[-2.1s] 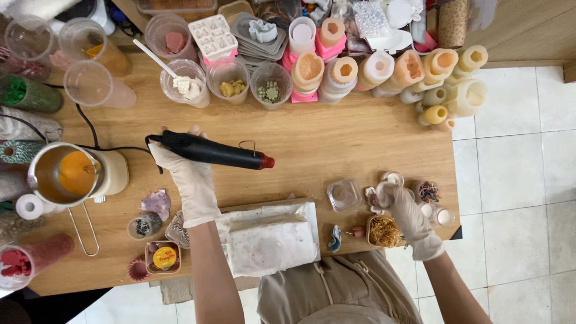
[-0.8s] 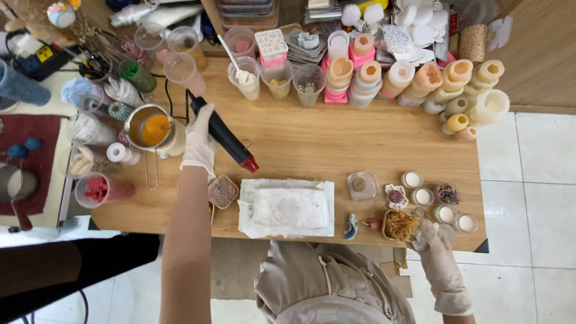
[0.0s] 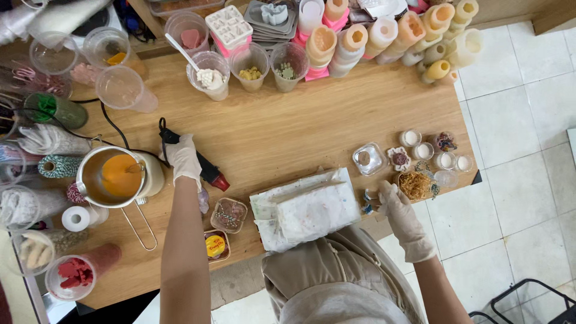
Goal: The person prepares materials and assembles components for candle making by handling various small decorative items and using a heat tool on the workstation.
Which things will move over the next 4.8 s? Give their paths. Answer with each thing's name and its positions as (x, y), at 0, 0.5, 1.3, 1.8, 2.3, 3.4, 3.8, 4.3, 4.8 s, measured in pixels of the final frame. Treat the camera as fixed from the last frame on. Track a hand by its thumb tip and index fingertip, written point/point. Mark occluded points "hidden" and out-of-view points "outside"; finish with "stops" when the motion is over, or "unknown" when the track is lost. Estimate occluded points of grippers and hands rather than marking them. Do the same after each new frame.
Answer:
white hot plate covered with paper: (306, 209) (306, 209) (306, 209) (306, 209) (315, 208) (344, 225) (337, 214) (346, 207) (343, 194)
left hand: (191, 132)/(173, 138) (233, 151)/(187, 148) (244, 230)/(247, 232) (257, 219)/(267, 216) (267, 223)/(273, 217) (274, 233)/(298, 246) (275, 224)/(306, 245) (270, 221)/(296, 226) (271, 197)/(265, 176)
right hand: (387, 185)/(377, 191) (340, 203)/(337, 194) (364, 208)/(360, 199) (372, 193)/(368, 192) (356, 172)/(342, 175) (385, 172)/(373, 181) (387, 159)/(377, 162) (397, 174)/(381, 166) (418, 176)/(397, 175)

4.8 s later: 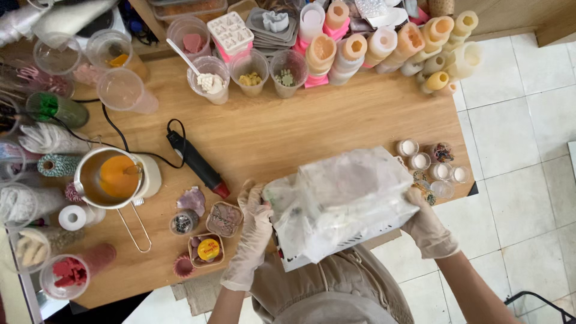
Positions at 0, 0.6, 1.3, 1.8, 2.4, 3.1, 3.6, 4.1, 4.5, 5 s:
white hot plate covered with paper: (340, 205) (399, 209) (274, 123) (274, 123) (293, 118) stops
basket of shredded paper: (424, 193) (424, 193) (424, 193) (424, 193) (424, 193) (424, 193) (421, 194) (296, 119) (272, 104) (276, 105)
clear square plastic box: (369, 166) (369, 166) (369, 166) (369, 166) (369, 166) (369, 166) (369, 166) (369, 166) (370, 159) (396, 134)
round brown label: (365, 167) (365, 167) (365, 167) (365, 167) (365, 167) (365, 167) (365, 167) (365, 167) (366, 158) (391, 126)
left hand: (269, 206)/(265, 185) (319, 188)/(320, 171) (200, 99)/(214, 103) (206, 96)/(213, 104) (291, 162)/(281, 164) (385, 203)/(377, 204) (410, 201)/(398, 194) (277, 129)/(272, 122) (252, 117)/(246, 119) (353, 163)/(328, 143)
right hand: (414, 190)/(394, 188) (466, 192)/(439, 191) (325, 107)/(318, 105) (324, 109)/(319, 109) (523, 178)/(493, 181) (421, 204)/(420, 208) (443, 203)/(439, 202) (409, 174)/(411, 170) (389, 154)/(396, 154) (422, 132)/(426, 132)

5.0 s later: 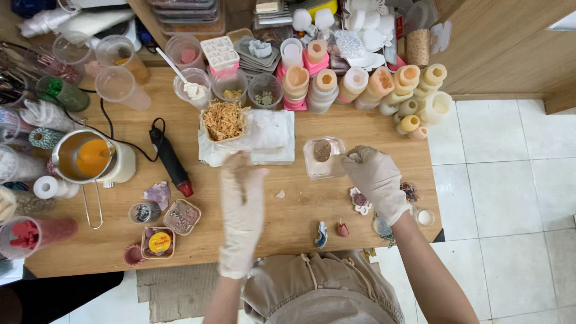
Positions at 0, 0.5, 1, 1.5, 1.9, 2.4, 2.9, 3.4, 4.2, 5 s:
clear square plastic box: (324, 157) (308, 188) (313, 211) (335, 202) (287, 133) (264, 121) stops
round brown label: (321, 150) (302, 185) (305, 200) (307, 212) (289, 190) (262, 157) (262, 120) (259, 124) stops
bundle of green and white twine: (384, 229) (384, 229) (384, 229) (384, 229) (384, 229) (384, 229) (384, 229) (384, 229) (384, 229) (379, 216)
round clear plastic lid: (383, 226) (383, 226) (383, 226) (383, 226) (383, 226) (383, 226) (383, 226) (376, 225) (367, 224) (363, 223)
left hand: (260, 171)/(241, 151) (287, 178)/(304, 171) (323, 213)/(320, 199) (297, 201)/(308, 198) (276, 211)/(282, 214) (267, 160)/(259, 151) (268, 128)/(260, 112) (288, 131)/(282, 110) (337, 221)/(328, 205) (334, 233)/(327, 216)
right hand: (343, 157)/(351, 160) (315, 218)/(325, 204) (320, 227)/(327, 221) (342, 216)/(351, 208) (298, 136)/(307, 135) (275, 125)/(283, 115) (420, 171)/(424, 170) (381, 222)/(397, 201) (383, 232)/(375, 216) (385, 221)/(385, 221)

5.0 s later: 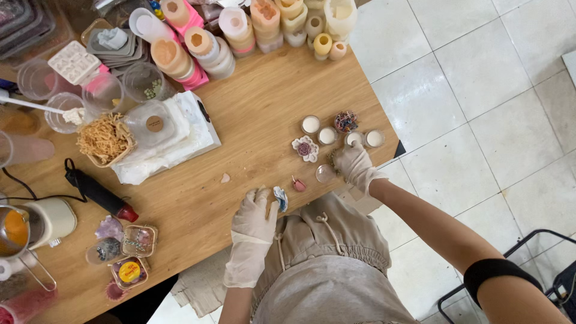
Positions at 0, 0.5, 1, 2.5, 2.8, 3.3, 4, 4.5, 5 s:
bundle of green and white twine: (337, 159) (336, 140) (289, 180) (145, 101) (145, 114) (146, 123) stops
pink wax tulip bud: (298, 185) (298, 185) (298, 185) (298, 185) (298, 185) (291, 183) (269, 207) (208, 126) (195, 100)
left hand: (276, 204)/(265, 190) (279, 199)/(278, 186) (266, 195)/(272, 189) (123, 105)/(121, 99) (130, 122)/(112, 99) (214, 197)/(200, 181) (261, 207)/(254, 190) (215, 234)/(215, 223) (169, 234)/(173, 223)
right hand: (343, 163)/(343, 163) (346, 146)/(348, 143) (291, 194)/(289, 175) (291, 182)/(293, 163) (303, 191)/(313, 178) (290, 192)/(303, 184) (268, 226)/(260, 199) (206, 139)/(204, 122) (196, 110)/(190, 95)

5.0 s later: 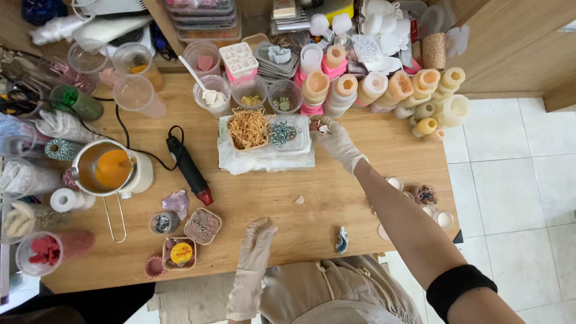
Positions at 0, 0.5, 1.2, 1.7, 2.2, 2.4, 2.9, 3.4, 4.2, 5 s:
pink wax tulip bud: (315, 126) (311, 124) (310, 122) (312, 121) (268, 218) (219, 240) (165, 259) (173, 254) (155, 257) (155, 257)
purple wax flower: (374, 199) (374, 199) (374, 199) (374, 199) (374, 199) (374, 199) (374, 199) (374, 199) (384, 193) (180, 256)
left hand: (270, 231)/(269, 223) (251, 225)/(254, 218) (318, 212)/(315, 203) (290, 223)/(285, 215) (270, 233)/(265, 210) (222, 240)/(206, 231) (161, 257)/(154, 254) (171, 249)/(149, 244) (288, 213)/(276, 199) (182, 255)/(174, 254)
right hand: (312, 134)/(311, 120) (306, 131)/(310, 110) (337, 149)/(343, 126) (315, 124)/(311, 117) (257, 229)/(264, 222) (239, 238)/(241, 220) (263, 234)/(263, 226) (296, 232)/(298, 225) (383, 198)/(392, 186) (236, 255)/(224, 229)

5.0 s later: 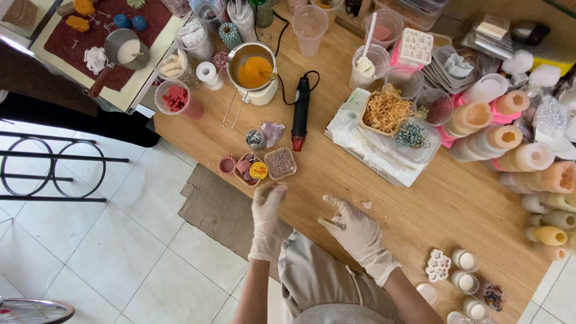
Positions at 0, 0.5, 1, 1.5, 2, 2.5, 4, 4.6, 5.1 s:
purple wax flower: (277, 187) (255, 169) (254, 168) (257, 172) (303, 190) (379, 219) hidden hidden hidden
white flower-shaped holder: (437, 265) (437, 265) (437, 265) (437, 265) (437, 265) (472, 282) (497, 61) (447, 67) (487, 75)
left hand: (283, 189)/(277, 183) (262, 175)/(256, 170) (254, 170)/(251, 169) (249, 174)/(241, 172) (289, 173)/(278, 166) (454, 258)/(458, 242) (488, 81)/(505, 62) (445, 58)/(438, 53) unknown
right hand: (322, 224)/(329, 197) (366, 245)/(372, 226) (371, 246)/(376, 230) (382, 241)/(390, 226) (524, 303)/(534, 298) (479, 297)/(486, 276) outside/(491, 308) outside outside

